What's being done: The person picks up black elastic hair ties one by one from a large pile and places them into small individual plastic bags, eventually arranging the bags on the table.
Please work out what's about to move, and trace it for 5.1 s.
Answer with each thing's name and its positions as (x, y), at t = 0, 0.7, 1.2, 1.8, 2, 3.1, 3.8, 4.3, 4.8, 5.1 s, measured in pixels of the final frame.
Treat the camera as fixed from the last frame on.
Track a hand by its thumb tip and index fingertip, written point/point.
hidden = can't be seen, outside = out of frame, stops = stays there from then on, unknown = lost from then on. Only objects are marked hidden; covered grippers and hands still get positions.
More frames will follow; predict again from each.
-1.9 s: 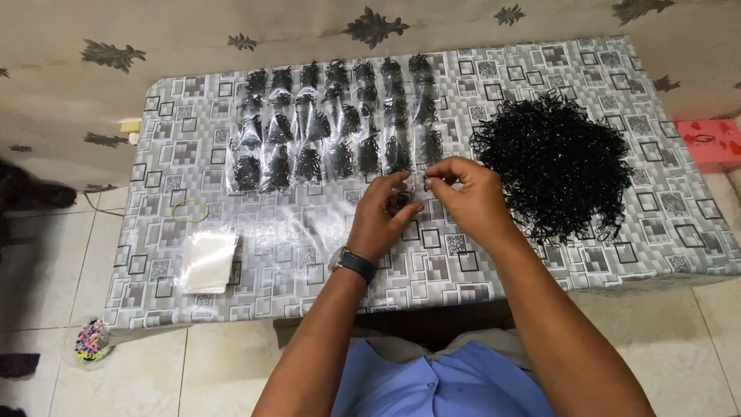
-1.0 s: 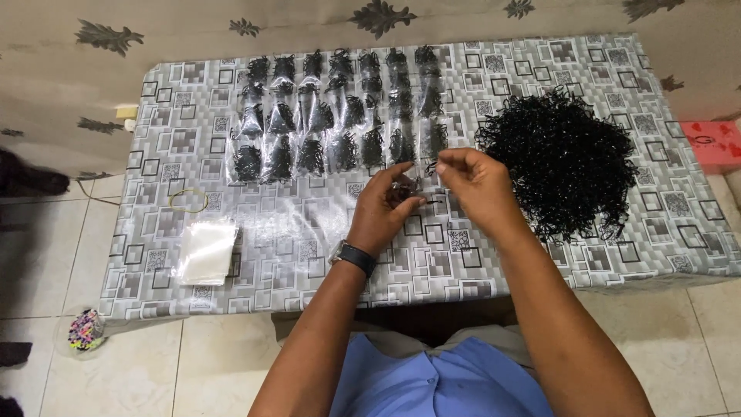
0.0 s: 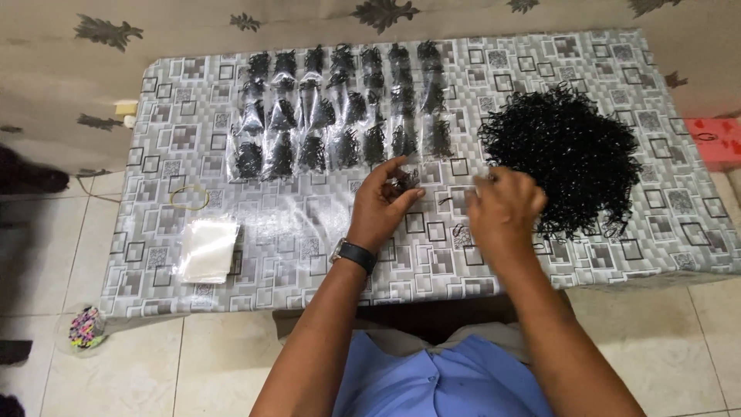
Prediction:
small clear plastic bag of hair ties: (398, 185) (405, 188) (402, 186) (403, 182) (405, 186) (415, 191) stops
left hand: (422, 193)/(402, 156) (428, 200)/(413, 162) (426, 196)/(408, 158) (416, 191)/(407, 170) (419, 194)/(411, 174) (422, 201)/(423, 180) (420, 196)/(419, 185) (421, 200)/(416, 187) (419, 204)/(417, 182) (422, 207)/(422, 181)
right hand: (473, 195)/(475, 185) (442, 169)/(443, 158) (443, 168)/(429, 159) (505, 178)/(509, 163) (513, 173)/(516, 162) (452, 178)/(445, 175) (507, 177)/(507, 167) (530, 163)/(532, 157) (528, 176)/(528, 166) (517, 173)/(516, 165)

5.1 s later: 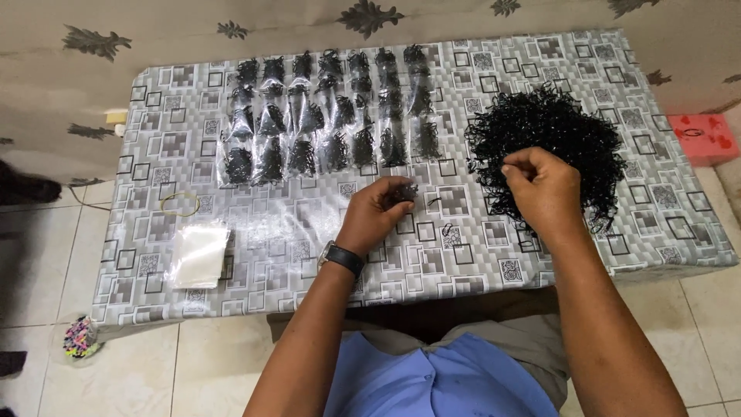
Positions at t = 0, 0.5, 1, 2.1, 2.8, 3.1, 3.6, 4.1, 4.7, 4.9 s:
black elastic hair tie: (505, 171) (415, 180) (409, 180) hidden hidden hidden hidden hidden hidden hidden
left hand: (412, 208)/(411, 181) (413, 211)/(413, 183) (411, 212)/(413, 184) (411, 199)/(408, 190) (417, 211)/(416, 194) (417, 211)/(416, 193) (416, 209)/(417, 190) (412, 203)/(408, 180) (405, 198)/(397, 175) (402, 199)/(395, 180)
right hand: (505, 171)/(504, 163) (429, 180)/(419, 175) (423, 183)/(417, 178) (489, 195)/(496, 174) (417, 184)/(408, 174) (421, 181)/(408, 170) (425, 184)/(403, 173) (442, 179)/(426, 165) (454, 220)/(461, 198) (553, 324)/(532, 347)

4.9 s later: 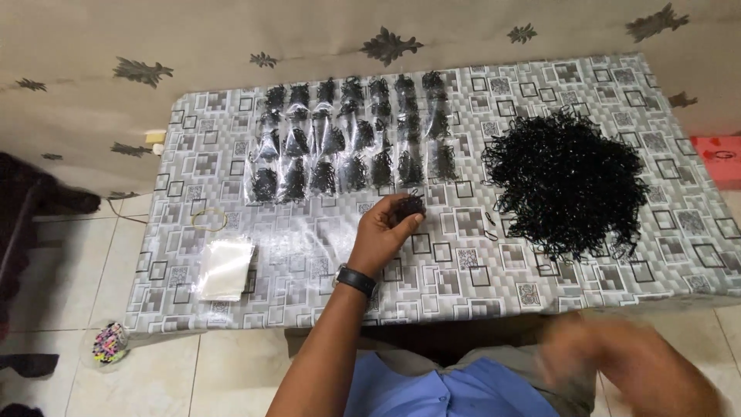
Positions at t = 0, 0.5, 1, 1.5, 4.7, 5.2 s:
small clear plastic bag of hair ties: (408, 210) (403, 197) (389, 108) (396, 127) stops
left hand: (420, 219)/(414, 199) (407, 199)/(408, 188) (389, 118)/(389, 87) (387, 131)/(392, 105) unknown
right hand: (572, 350)/(551, 373) (501, 335)/(495, 323) (474, 269)/(475, 252) (473, 265)/(473, 250) (525, 205)/(527, 185) (528, 248)/(527, 226)

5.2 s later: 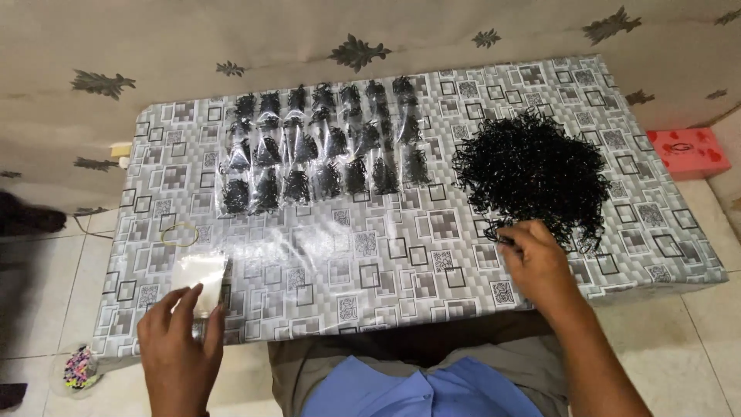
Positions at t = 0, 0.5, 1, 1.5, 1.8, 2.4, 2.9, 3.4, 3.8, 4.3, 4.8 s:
small clear plastic bag: hidden hidden (200, 281) (274, 259) (374, 253) (401, 241) (407, 245) (410, 246) (410, 246) (410, 246) (406, 242)
left hand: (220, 310)/(199, 289) (220, 298)/(208, 288) (197, 299)/(199, 291) (274, 262)/(269, 252) (377, 252)/(374, 240) (398, 242)/(393, 235) (413, 254)/(403, 233) (403, 238)/(403, 241) (404, 240)/(404, 241) (405, 240)/(404, 242) (387, 235)/(395, 225)
right hand: (500, 251)/(498, 229) (492, 218)/(489, 201) (492, 217)/(494, 201) (452, 216)/(448, 194) (473, 219)/(471, 203) (405, 239)/(405, 224) (412, 240)/(409, 242) (418, 243)/(420, 237) stops

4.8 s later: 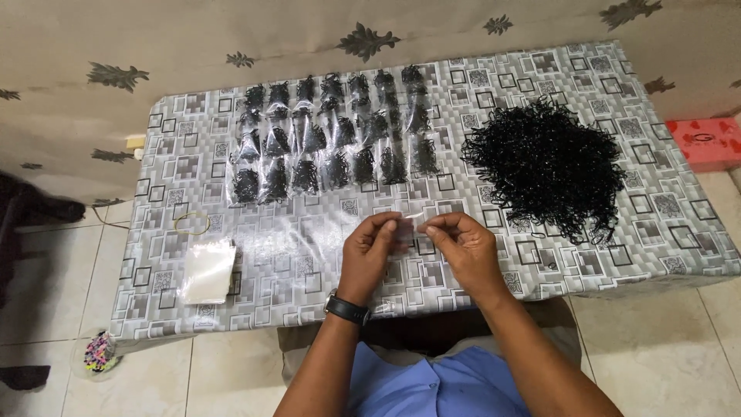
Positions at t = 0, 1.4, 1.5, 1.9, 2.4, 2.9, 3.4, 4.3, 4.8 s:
small clear plastic bag: (411, 229) (423, 234) (425, 233) (422, 226) (388, 209) (390, 210) (393, 212) stops
black elastic hair tie: hidden hidden hidden hidden hidden hidden (512, 176) (417, 185) (406, 210)
left hand: (392, 222)/(401, 212) (433, 251)/(430, 209) (435, 249)/(430, 207) (429, 239)/(425, 206) (405, 217)/(390, 188) (406, 218)/(390, 189) (412, 221)/(395, 191) stops
right hand: (423, 229)/(424, 224) (430, 244)/(420, 227) (432, 243)/(414, 228) (451, 225)/(436, 212) (518, 178)/(520, 172) (527, 195)/(529, 183) (516, 178)/(514, 165) (424, 184)/(413, 174) (485, 171)/(494, 151)

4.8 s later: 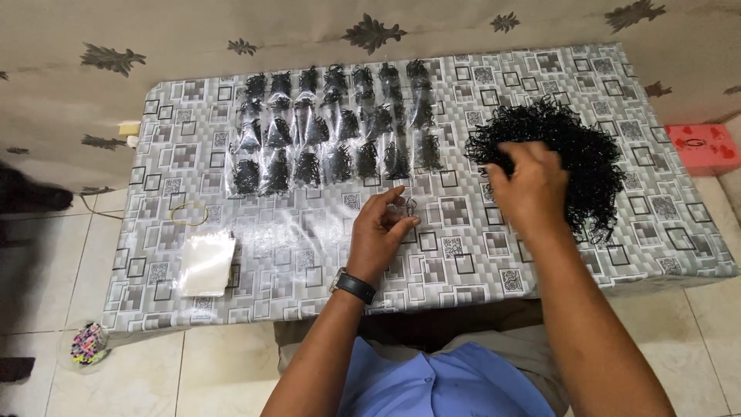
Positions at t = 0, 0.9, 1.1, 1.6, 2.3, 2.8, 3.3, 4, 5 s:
black elastic hair tie: hidden (478, 175) (433, 189) (421, 199) hidden hidden hidden hidden hidden
right hand: (492, 169)/(501, 149) (486, 181)/(481, 171) (445, 193)/(437, 187) (430, 193)/(426, 189) (456, 173)/(448, 163) (527, 170)/(529, 164) (437, 191)/(432, 181) (452, 187)/(442, 176) (552, 210)/(551, 209)

